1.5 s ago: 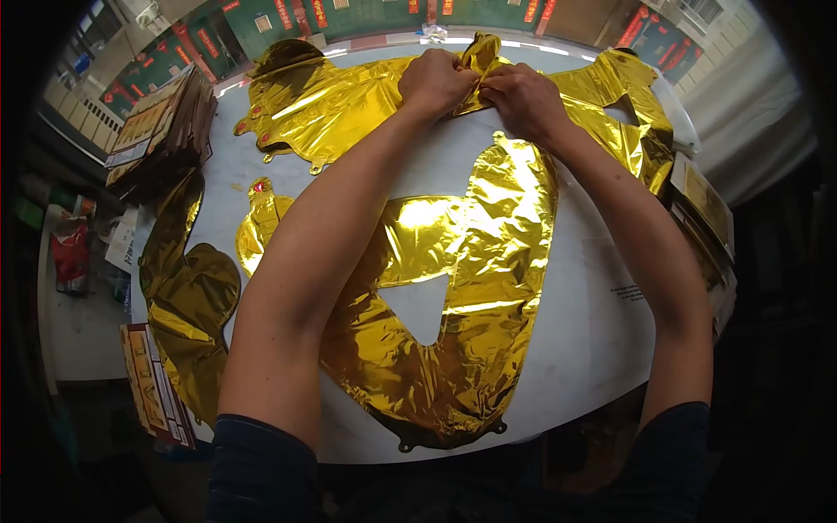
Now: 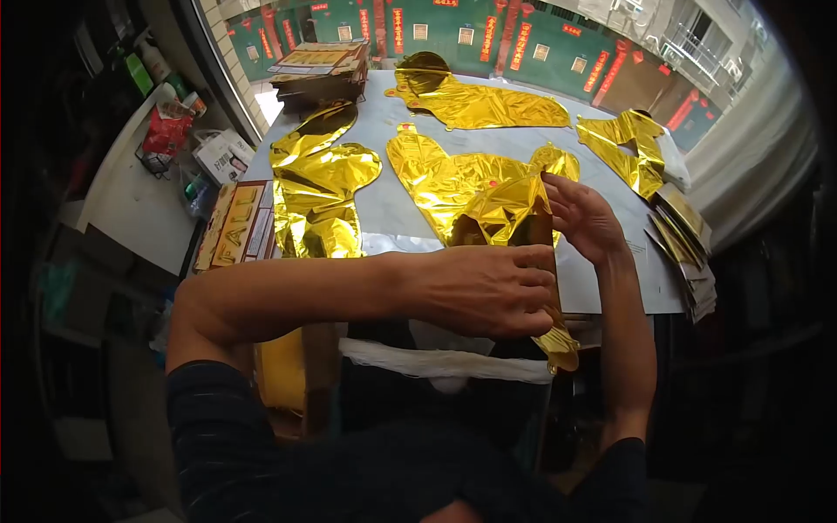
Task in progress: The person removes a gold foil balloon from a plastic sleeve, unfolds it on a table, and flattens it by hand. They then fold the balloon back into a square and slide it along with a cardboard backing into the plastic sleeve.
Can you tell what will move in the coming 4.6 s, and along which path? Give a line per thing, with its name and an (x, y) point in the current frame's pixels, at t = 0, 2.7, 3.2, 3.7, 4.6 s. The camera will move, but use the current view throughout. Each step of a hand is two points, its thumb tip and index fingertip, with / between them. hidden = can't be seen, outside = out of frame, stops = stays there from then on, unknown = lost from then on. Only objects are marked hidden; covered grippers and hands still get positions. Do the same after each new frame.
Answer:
gold foil letter L balloon: (517, 222) (507, 209) (505, 213) (503, 216) (489, 185)
left hand: (521, 324)/(526, 313) (485, 133)/(481, 118) unknown
right hand: (570, 176)/(539, 175) (524, 271)/(540, 288) unknown

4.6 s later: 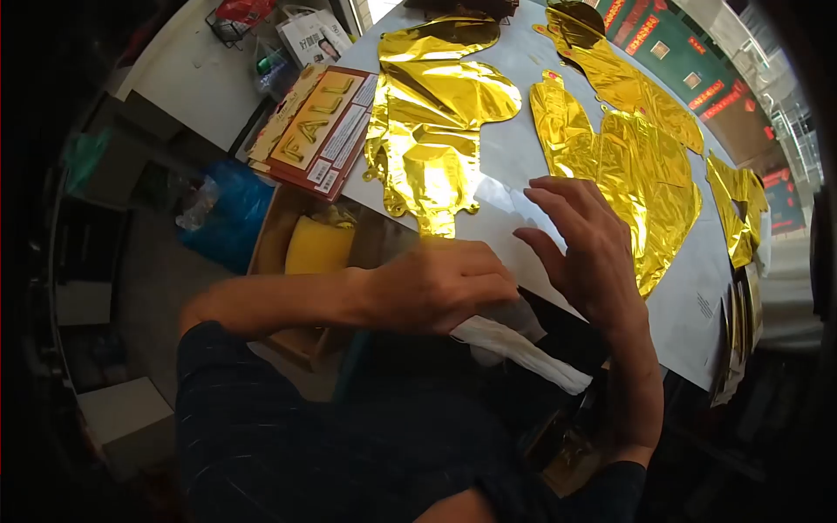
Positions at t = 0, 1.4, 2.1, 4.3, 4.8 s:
gold foil letter F balloon: (432, 124) (407, 143) (472, 21) hidden (643, 212)
left hand: (492, 299)/(507, 295) (407, 130)/(404, 110) (415, 45)/(423, 37) unknown
right hand: (529, 233)/(538, 199) (435, 131)/(443, 137) outside unknown

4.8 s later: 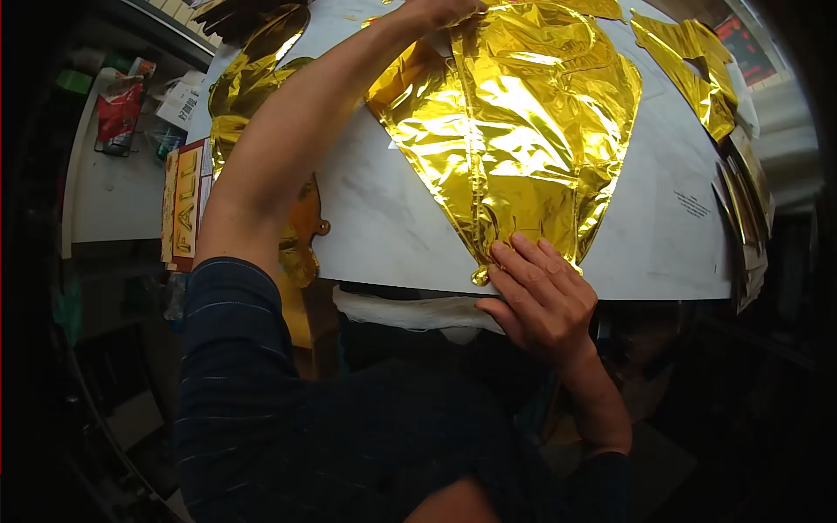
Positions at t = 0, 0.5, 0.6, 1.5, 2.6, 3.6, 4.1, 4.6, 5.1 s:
gold foil letter A balloon: (429, 131) (429, 131) (429, 131) (403, 67) (451, 65) (500, 115) (501, 120) (504, 114) hidden
gold foil letter F balloon: (530, 131) (534, 167) (534, 168) (536, 137) (538, 140) (547, 141) (539, 150) (536, 145) (527, 171)
left hand: (482, 4)/outside (514, 148)/(514, 86) (513, 152)/(510, 92) (499, 123)/(509, 67) (468, 56)/(462, 40) (474, 151)/(476, 89) (471, 159)/(487, 91) stops
right hand: (482, 297)/(499, 272) (481, 299)/(501, 271) (481, 306)/(503, 272) (518, 157)/(527, 130) (525, 162)/(531, 136) (524, 158)/(535, 149) (521, 156)/(529, 141) (559, 115)/(553, 93) (499, 90)/(494, 72)

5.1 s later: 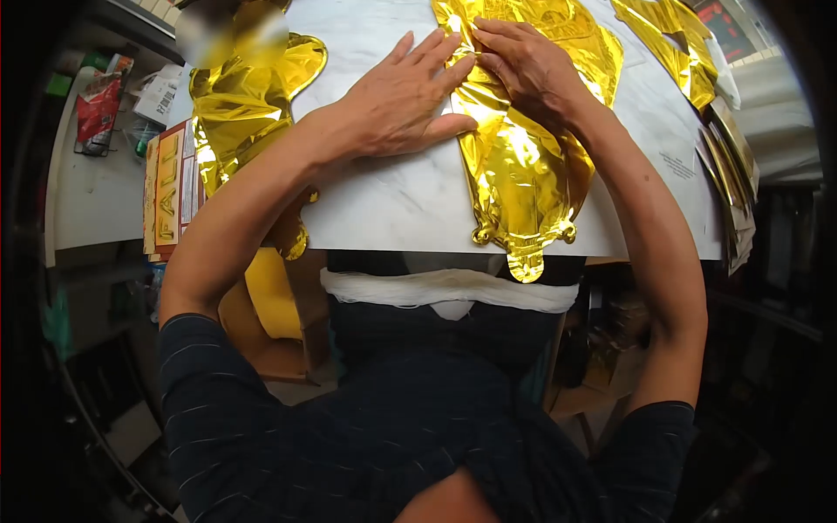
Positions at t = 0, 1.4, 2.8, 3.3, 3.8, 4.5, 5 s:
gold foil letter F balloon: (517, 131) (519, 134) (531, 107) (514, 121) (518, 111) (505, 104) (503, 107)
left hand: (466, 121)/(471, 56) (492, 122)/(478, 48) (513, 84)/(493, 24) (506, 75)/(493, 15) (514, 89)/(490, 50) (503, 75)/(507, 45) (449, 99)/(465, 73)
right hand: (485, 55)/(479, 39) (503, 50)/(501, 35) (563, 3)/(576, 15) outside (586, 54)/(570, 32) (519, 70)/(517, 39) (516, 69)/(518, 40)

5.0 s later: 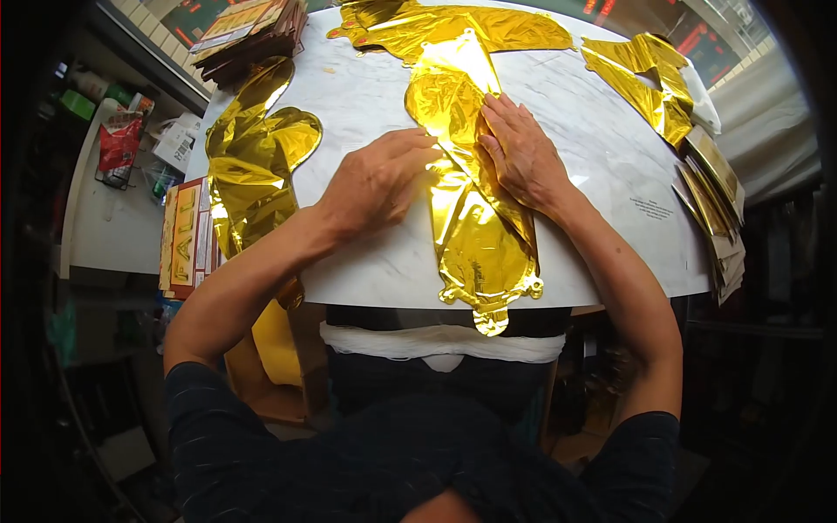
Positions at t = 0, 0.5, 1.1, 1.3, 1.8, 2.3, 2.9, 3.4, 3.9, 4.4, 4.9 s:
gold foil letter F balloon: (471, 177) (480, 190) (485, 207) (482, 206) (474, 182) (473, 176) (475, 179) (474, 178) (473, 175) (476, 169) (468, 166)
left hand: (421, 174)/(433, 150) (472, 165)/(476, 113) (470, 165)/(489, 127) (469, 166)/(489, 128) (475, 169)/(487, 123) (496, 156)/(498, 102) stops
right hand: (484, 139)/(487, 110) (493, 133)/(488, 108) (554, 289)/(537, 251) (568, 295)/(557, 268) (495, 188)/(501, 141) (502, 182)/(501, 136) (492, 83)/(484, 61) (511, 122)/(498, 91) (513, 192)/(510, 142) (505, 213)/(508, 159) (506, 209)/(511, 161)

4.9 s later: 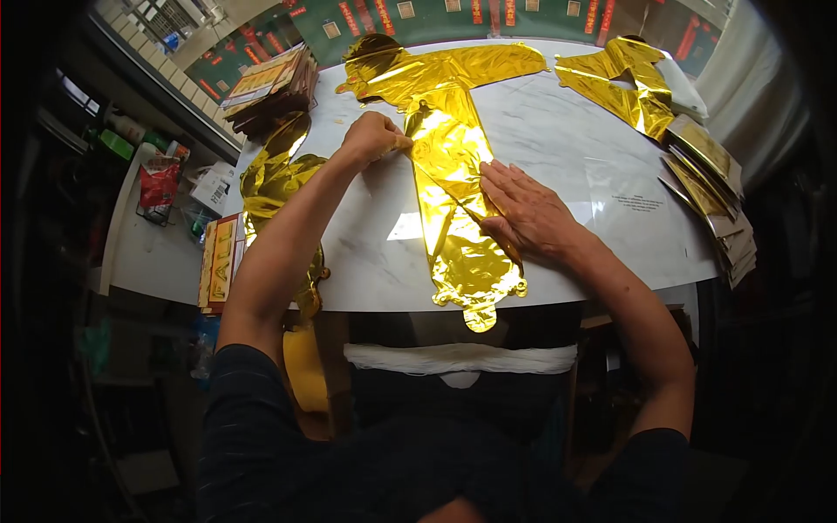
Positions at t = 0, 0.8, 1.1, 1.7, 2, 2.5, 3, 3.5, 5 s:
gold foil letter F balloon: (455, 190) (458, 196) (462, 196) (459, 196) (458, 198) (462, 199) (460, 193) (455, 198) (444, 134)
left hand: (409, 143)/(397, 145) (424, 106)/(428, 111) (462, 117)/(456, 121) (467, 126)/(457, 119) (458, 129)/(451, 107) (450, 136)/(445, 102) (428, 239)/(444, 181) (423, 237)/(437, 185) (424, 178)/(409, 144)

